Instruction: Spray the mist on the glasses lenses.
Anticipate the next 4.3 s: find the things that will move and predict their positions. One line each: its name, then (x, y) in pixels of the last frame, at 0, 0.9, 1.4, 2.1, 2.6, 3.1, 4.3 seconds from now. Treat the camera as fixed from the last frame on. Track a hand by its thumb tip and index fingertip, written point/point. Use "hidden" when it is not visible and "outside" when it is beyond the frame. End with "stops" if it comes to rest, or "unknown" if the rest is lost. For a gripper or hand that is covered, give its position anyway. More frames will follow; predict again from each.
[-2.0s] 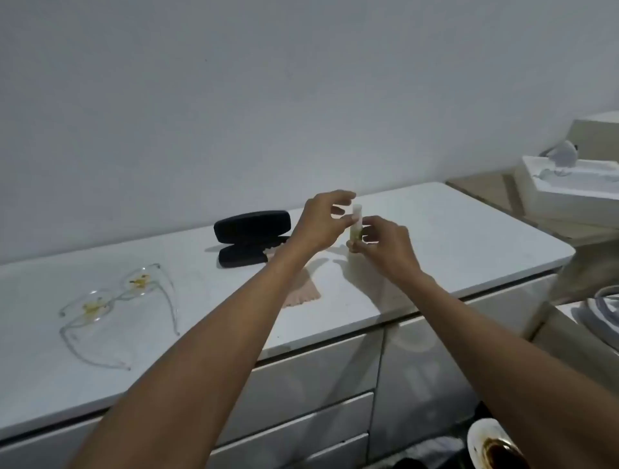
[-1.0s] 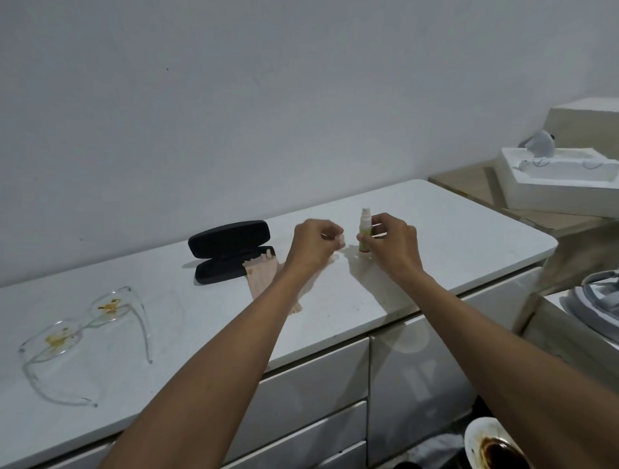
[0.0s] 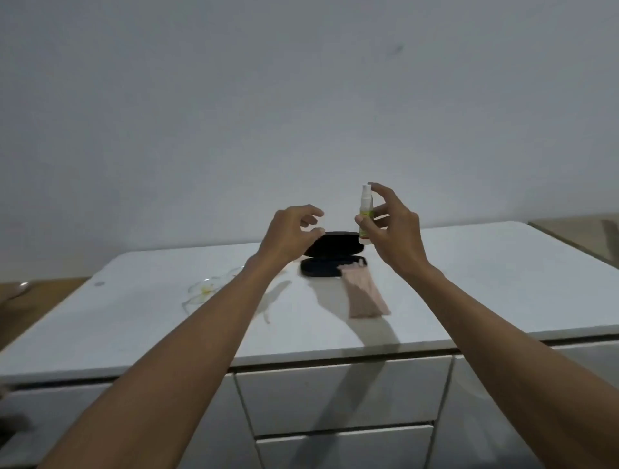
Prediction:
small spray bottle: (366, 214) (272, 249) (283, 251) (288, 264) (255, 255) (250, 255) (254, 258)
clear-framed glasses: (219, 286) (219, 286) (227, 279) (219, 254) stops
left hand: (321, 232)/(321, 218) (188, 307)/(193, 291) (189, 294)/(194, 284) (179, 264)/(181, 256) (179, 259)/(179, 251) (178, 256)/(177, 251) (173, 261)/(175, 255)
right hand: (360, 215)/(368, 185) (262, 251)/(267, 217) (272, 253)/(278, 222) (278, 266)/(277, 243) (250, 257)/(243, 230) (245, 254)/(237, 229) (250, 256)/(244, 237)

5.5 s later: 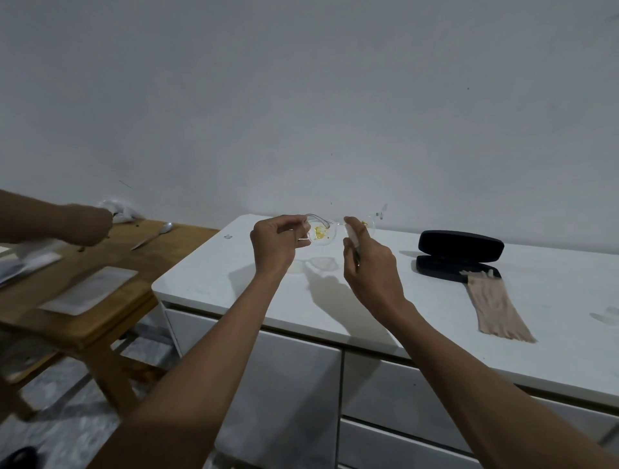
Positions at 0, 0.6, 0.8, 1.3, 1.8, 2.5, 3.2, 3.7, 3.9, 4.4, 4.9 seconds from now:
small spray bottle: (353, 244) (390, 241) (382, 240) (371, 241) (370, 237) (370, 237) (334, 235) (328, 240) (341, 237) (466, 225) outside
clear-framed glasses: (339, 226) (332, 216) (333, 213) (334, 214) (336, 214) (339, 213) (342, 209) (339, 213) (335, 211) (366, 212) (458, 236)
left hand: (305, 227)/(303, 222) (298, 219)/(295, 214) (298, 217)/(295, 213) (298, 216)/(296, 211) (300, 217)/(298, 211) (303, 216)/(301, 211) (305, 213)/(303, 205) (302, 214)/(300, 208) (299, 214)/(298, 207) (331, 215)/(330, 212) (418, 234)/(417, 230)
right hand: (350, 242)/(348, 217) (383, 240)/(389, 215) (379, 238)/(381, 213) (366, 244)/(367, 217) (360, 234)/(363, 211) (361, 235)/(363, 215) (321, 231)/(328, 209) (318, 238)/(323, 217) (341, 238)/(340, 213) (457, 220)/(469, 207) outside

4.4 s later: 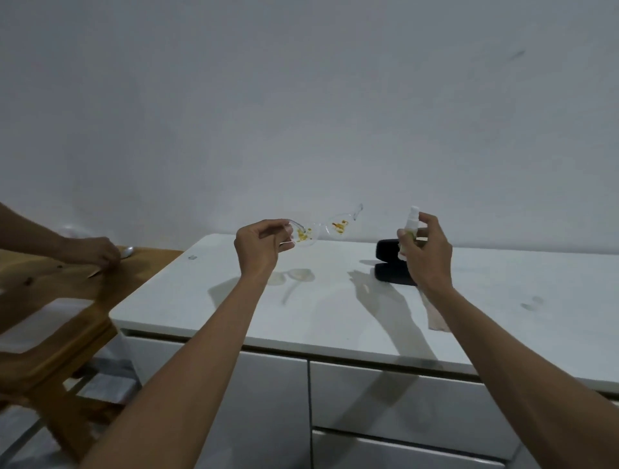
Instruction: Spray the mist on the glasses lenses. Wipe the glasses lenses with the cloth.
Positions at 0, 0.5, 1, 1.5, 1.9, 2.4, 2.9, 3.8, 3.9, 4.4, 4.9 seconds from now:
small spray bottle: (409, 233) (565, 270) (580, 298) (576, 302) stops
clear-framed glasses: (322, 226) (405, 243) (426, 247) (404, 247) (393, 251) (388, 250) (386, 246) (369, 252) (368, 252) (386, 231) (364, 243)
pink cleaning cloth: (436, 314) (436, 314) (436, 314) (436, 314) (443, 305) (433, 290) (411, 253) (389, 267) (389, 266) (396, 228) (383, 260)
left hand: (290, 231)/(289, 228) (370, 244)/(369, 240) (390, 249)/(389, 245) (368, 250)/(367, 245) (359, 253)/(357, 249) (356, 253)/(353, 250) (352, 251)/(350, 247) (335, 249)/(333, 244) (333, 252)/(332, 247) (352, 235)/(350, 231) (328, 242)/(326, 236)
right hand: (402, 230)/(412, 217) (551, 267)/(567, 254) (562, 294)/(585, 281) (453, 290)/(445, 281) (435, 315)/(429, 308) (439, 289)/(437, 301) (419, 241)/(412, 246) (388, 258)/(390, 260) (392, 258)/(393, 260) (401, 216)/(408, 221) (383, 252)/(392, 257)

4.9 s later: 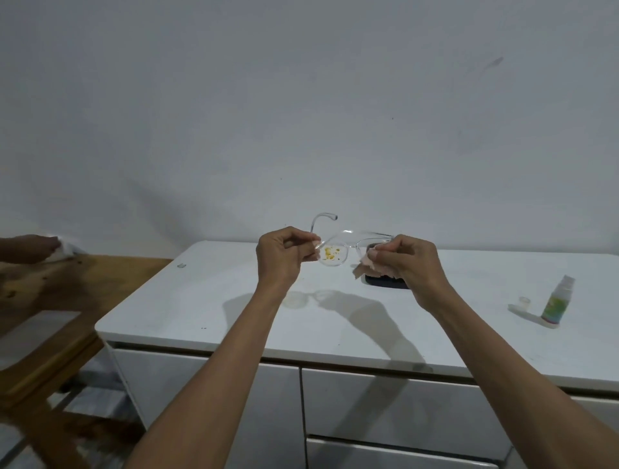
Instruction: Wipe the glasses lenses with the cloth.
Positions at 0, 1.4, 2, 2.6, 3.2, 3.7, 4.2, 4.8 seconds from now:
clear-framed glasses: (352, 248) (369, 240) (362, 246) (363, 248) (353, 243) (355, 236) (349, 246) (363, 224)
pink cleaning cloth: (371, 264) (387, 238) (373, 252) (385, 254) (344, 259) (341, 255) (333, 271) (349, 240)
left hand: (317, 247)/(314, 242) (333, 242)/(331, 241) (327, 248)/(325, 246) (327, 251)/(327, 249) (319, 252)/(319, 252) (329, 251)/(328, 251) (316, 251)/(315, 249) (336, 238)/(335, 240)
right hand: (371, 256)/(380, 261) (394, 225)/(396, 227) (372, 249)/(374, 249) (390, 246)/(391, 248) (351, 254)/(349, 254) (347, 246)/(345, 239) (329, 260)/(324, 262) (355, 232)/(353, 228)

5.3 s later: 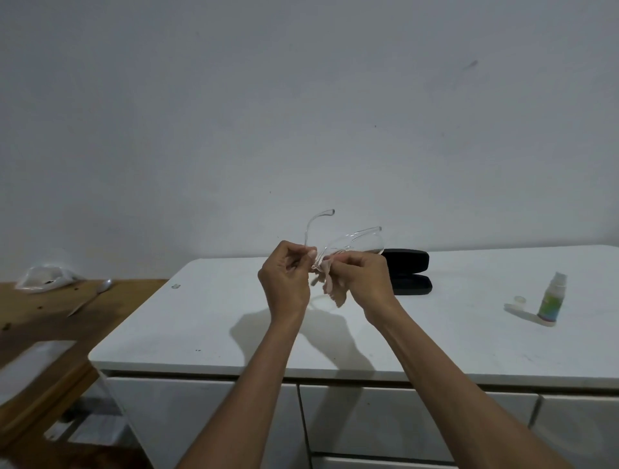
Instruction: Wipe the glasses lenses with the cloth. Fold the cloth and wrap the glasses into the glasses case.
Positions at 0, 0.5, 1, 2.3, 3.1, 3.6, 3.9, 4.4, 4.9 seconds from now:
clear-framed glasses: (343, 247) (346, 234) (328, 242) (312, 242) (310, 255) (274, 289) (266, 292) (261, 290) (278, 285)
pink cleaning cloth: (332, 280) (331, 254) (317, 265) (344, 277) (372, 311) (361, 297) (358, 295) (363, 284) (377, 265)
left hand: (311, 254)/(308, 256) (320, 248)/(318, 255) (300, 245)/(298, 251) (281, 246)/(281, 250) (278, 262)/(276, 262) (250, 300)/(251, 296) (239, 307)/(246, 301) (232, 309)/(244, 301) (316, 262)/(315, 254)
right hand: (329, 266)/(323, 272) (339, 243)/(331, 245) (313, 255)/(309, 260) (348, 267)/(342, 272) (371, 298)/(369, 298) (361, 279)/(358, 283) (356, 275)/(354, 280) (359, 264)/(358, 269) (369, 244)/(365, 249)

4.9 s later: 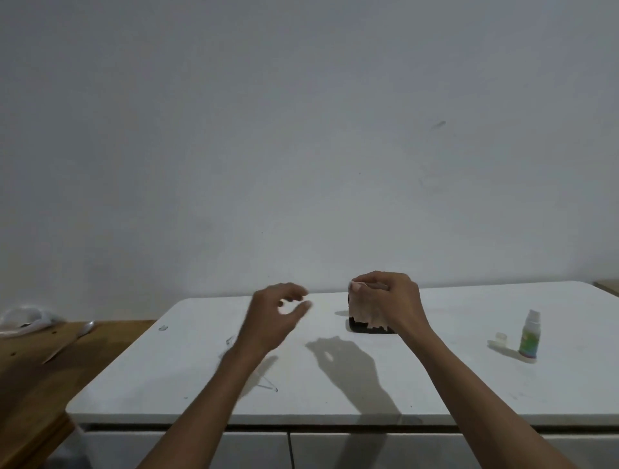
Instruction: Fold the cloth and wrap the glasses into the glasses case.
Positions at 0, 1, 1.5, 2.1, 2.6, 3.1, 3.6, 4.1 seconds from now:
pink cleaning cloth: (366, 306) (405, 305) (380, 313) (384, 309) (379, 306) (382, 315) (369, 315) (379, 308)
left hand: (307, 302)/(306, 295) (381, 292)/(382, 289) (378, 277)/(379, 262) (373, 276)/(369, 275) (370, 271)/(367, 269) (381, 265)/(381, 267) (372, 260)/(380, 263) (355, 274)/(355, 268)
right hand: (357, 285)/(353, 290) (398, 287)/(388, 271) (388, 271)/(386, 284) (391, 276)/(401, 278) (389, 275)/(387, 280) (378, 274)/(378, 277) (380, 300)/(367, 299) (400, 288)/(401, 278)

